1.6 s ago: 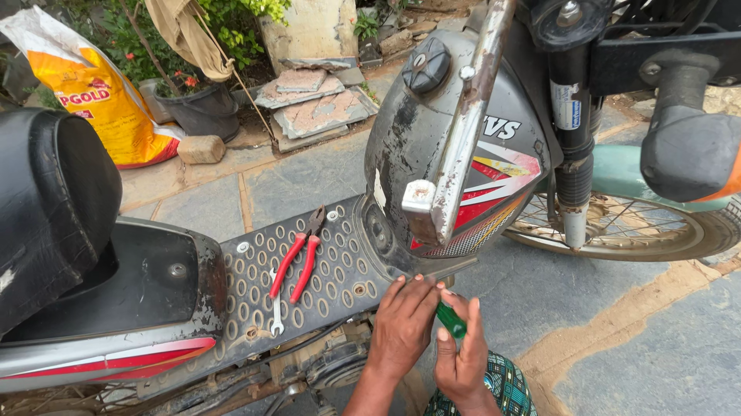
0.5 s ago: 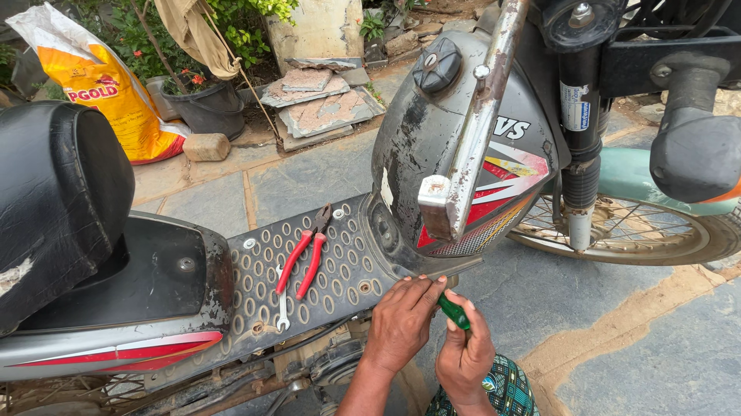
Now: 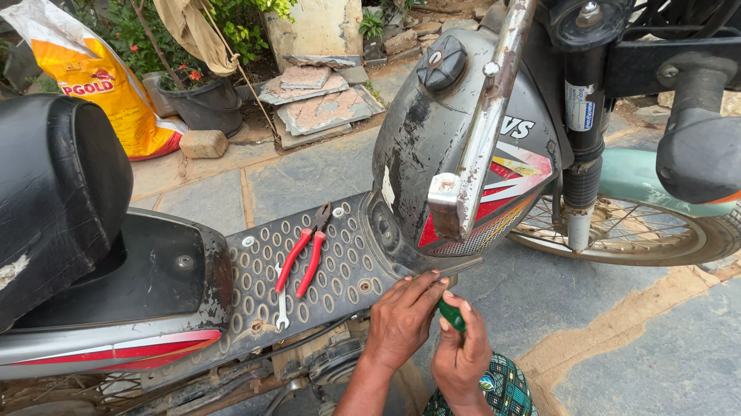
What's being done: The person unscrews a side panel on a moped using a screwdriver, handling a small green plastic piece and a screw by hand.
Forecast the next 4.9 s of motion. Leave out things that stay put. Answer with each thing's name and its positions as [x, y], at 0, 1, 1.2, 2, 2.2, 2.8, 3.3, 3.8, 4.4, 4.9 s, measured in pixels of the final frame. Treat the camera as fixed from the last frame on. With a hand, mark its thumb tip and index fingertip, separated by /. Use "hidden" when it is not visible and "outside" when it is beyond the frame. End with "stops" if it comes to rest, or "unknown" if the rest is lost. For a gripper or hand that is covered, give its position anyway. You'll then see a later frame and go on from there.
green-handled screwdriver: [450, 313] [450, 315] [449, 316] [446, 318] [446, 324] [449, 311] [455, 319] [434, 314] [391, 304] [399, 301]
left hand: [433, 301]/[441, 281] [434, 301]/[436, 287] [429, 300]/[437, 277] [428, 301]/[432, 290] [437, 309]/[434, 293] [437, 312]/[434, 289] [357, 328]/[364, 311] [366, 330]/[376, 315] [389, 316]/[385, 293] [399, 307]/[387, 294]
right hand: [442, 321]/[463, 301] [438, 321]/[467, 297] [442, 325]/[470, 302] [440, 330]/[467, 306] [428, 328]/[452, 304] [443, 321]/[462, 301] [458, 335]/[487, 313] [432, 323]/[455, 295] [390, 314]/[391, 283] [398, 314]/[409, 274]

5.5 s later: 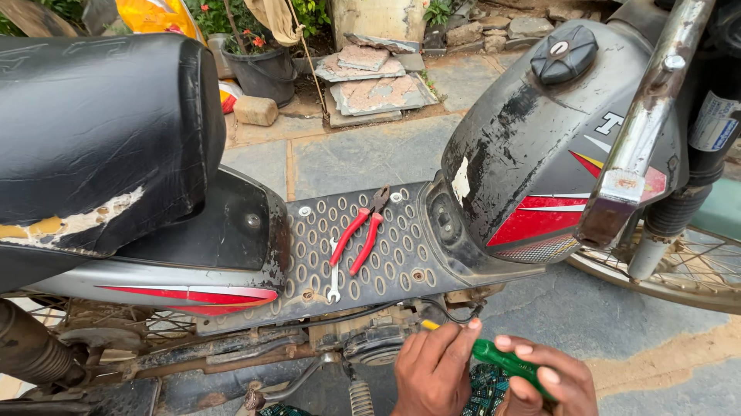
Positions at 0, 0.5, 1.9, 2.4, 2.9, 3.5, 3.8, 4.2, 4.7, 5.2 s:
green-handled screwdriver: [489, 352] [437, 325] [413, 324] [407, 323] [408, 323] stops
left hand: [464, 346]/[471, 323] [419, 328]/[421, 304] [406, 318]/[403, 303] [397, 319]/[396, 299] [397, 321]/[397, 300] [395, 322]/[396, 293] [398, 321]/[397, 299] [399, 322]/[396, 302] [401, 319]/[399, 297] [400, 320]/[403, 290]
right hand: [516, 374]/[543, 364] [445, 337]/[459, 329] [407, 336]/[430, 303] [403, 332]/[418, 307] [405, 332]/[420, 307] [401, 330]/[423, 309] [402, 328]/[424, 303] [404, 329]/[424, 307] stops

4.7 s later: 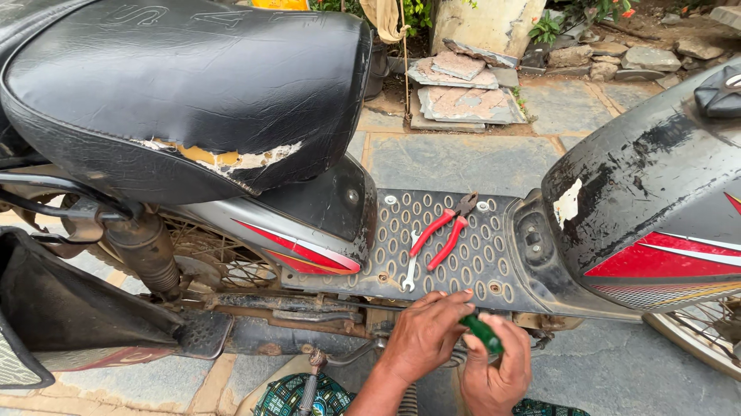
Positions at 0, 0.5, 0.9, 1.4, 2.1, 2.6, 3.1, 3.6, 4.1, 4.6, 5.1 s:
right hand: [472, 334]/[497, 318] [473, 340]/[493, 320] [470, 337]/[493, 318] [470, 340]/[497, 315] [469, 337]/[497, 320] [460, 341]/[489, 323] [470, 339]/[497, 325] [473, 334]/[499, 316] [475, 337]/[500, 321] [471, 335]/[493, 318] [461, 339]/[481, 319]

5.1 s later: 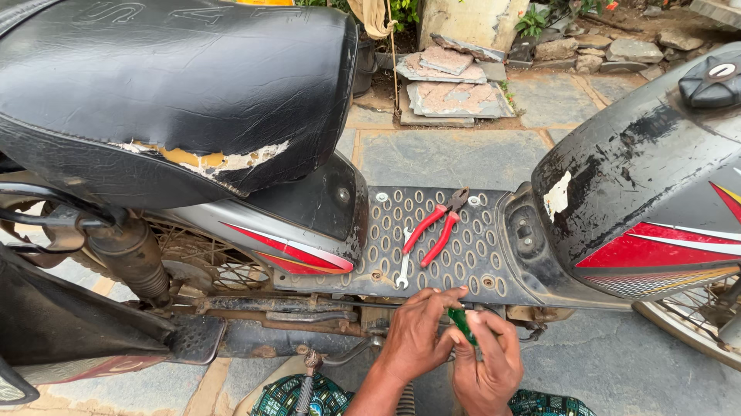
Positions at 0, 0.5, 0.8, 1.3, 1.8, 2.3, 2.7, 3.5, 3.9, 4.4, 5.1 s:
left hand: [462, 327]/[454, 301] [462, 332]/[458, 301] [456, 325]/[463, 301] [461, 323]/[460, 288] [459, 320]/[459, 287] [450, 318]/[455, 291] [462, 322]/[445, 298] [450, 319]/[449, 302] [456, 326]/[448, 298] [459, 324]/[450, 300] [467, 331]/[456, 300]
right hand: [454, 334]/[473, 313] [449, 337]/[474, 316] [452, 334]/[476, 317] [443, 325]/[455, 307] [438, 325]/[455, 307] [454, 329]/[466, 305] [438, 328]/[456, 309] [446, 332]/[466, 322] [450, 328]/[465, 316] [453, 334]/[465, 322] [472, 329]/[482, 312]

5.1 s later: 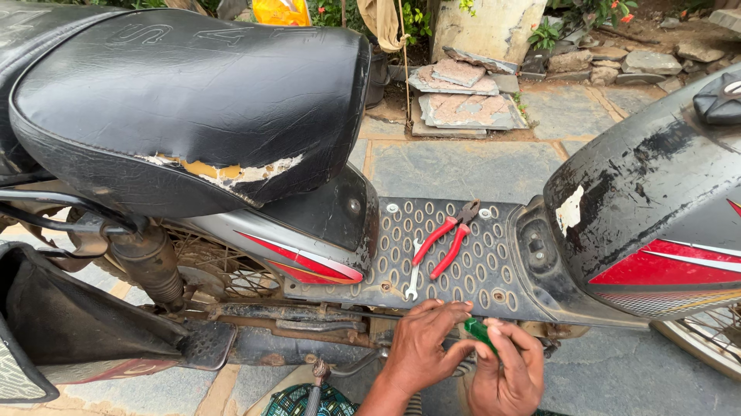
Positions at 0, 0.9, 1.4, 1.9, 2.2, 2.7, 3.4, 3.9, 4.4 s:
green-handled screwdriver: [478, 332] [477, 336] [477, 339] [479, 331] [480, 328] [477, 330] [482, 333] [477, 339] [514, 381]
left hand: [477, 343]/[466, 312] [471, 340]/[467, 310] [474, 342]/[469, 311] [476, 338]/[467, 299] [475, 339]/[469, 305] [467, 328]/[461, 308] [471, 341]/[462, 303] [469, 334]/[465, 308] [492, 385]/[474, 348]
right hand: [481, 342]/[492, 324] [475, 346]/[494, 335] [482, 349]/[501, 332] [481, 340]/[512, 319] [480, 334]/[509, 318] [471, 337]/[507, 316] [477, 334]/[509, 320] [466, 341]/[496, 319] [539, 383]/[521, 367]

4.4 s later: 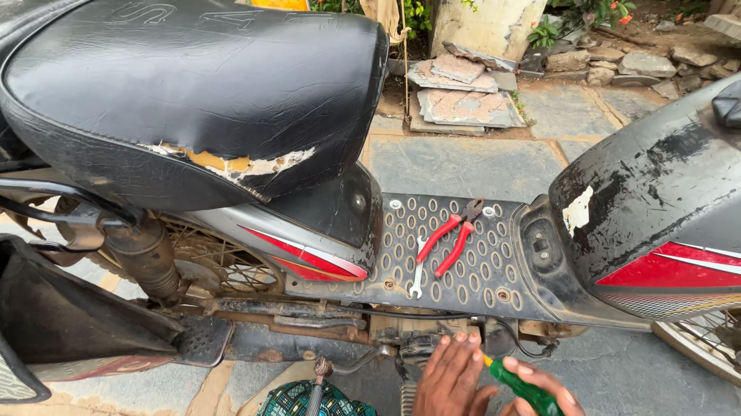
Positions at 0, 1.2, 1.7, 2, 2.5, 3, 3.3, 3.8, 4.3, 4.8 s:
green-handled screwdriver: [515, 384] [433, 336] [454, 340] [456, 343] [450, 353] [448, 351] [449, 350] [448, 344] [439, 347] [445, 347]
left hand: [495, 387]/[479, 350] [432, 331]/[423, 309] [431, 334]/[434, 311] [439, 337]/[435, 320] [444, 345]/[442, 327] [440, 344]/[440, 326] [445, 336]/[429, 324] [442, 341]/[432, 327] [434, 337]/[427, 325] [429, 345]/[433, 321]
right hand: [541, 387]/[523, 369] [436, 355]/[439, 341] [470, 354]/[478, 336] [456, 353]/[479, 335] [453, 372]/[466, 344] [441, 365]/[457, 339] [446, 360]/[465, 339] [451, 358]/[464, 343] [453, 367]/[457, 355] [454, 370]/[462, 355]

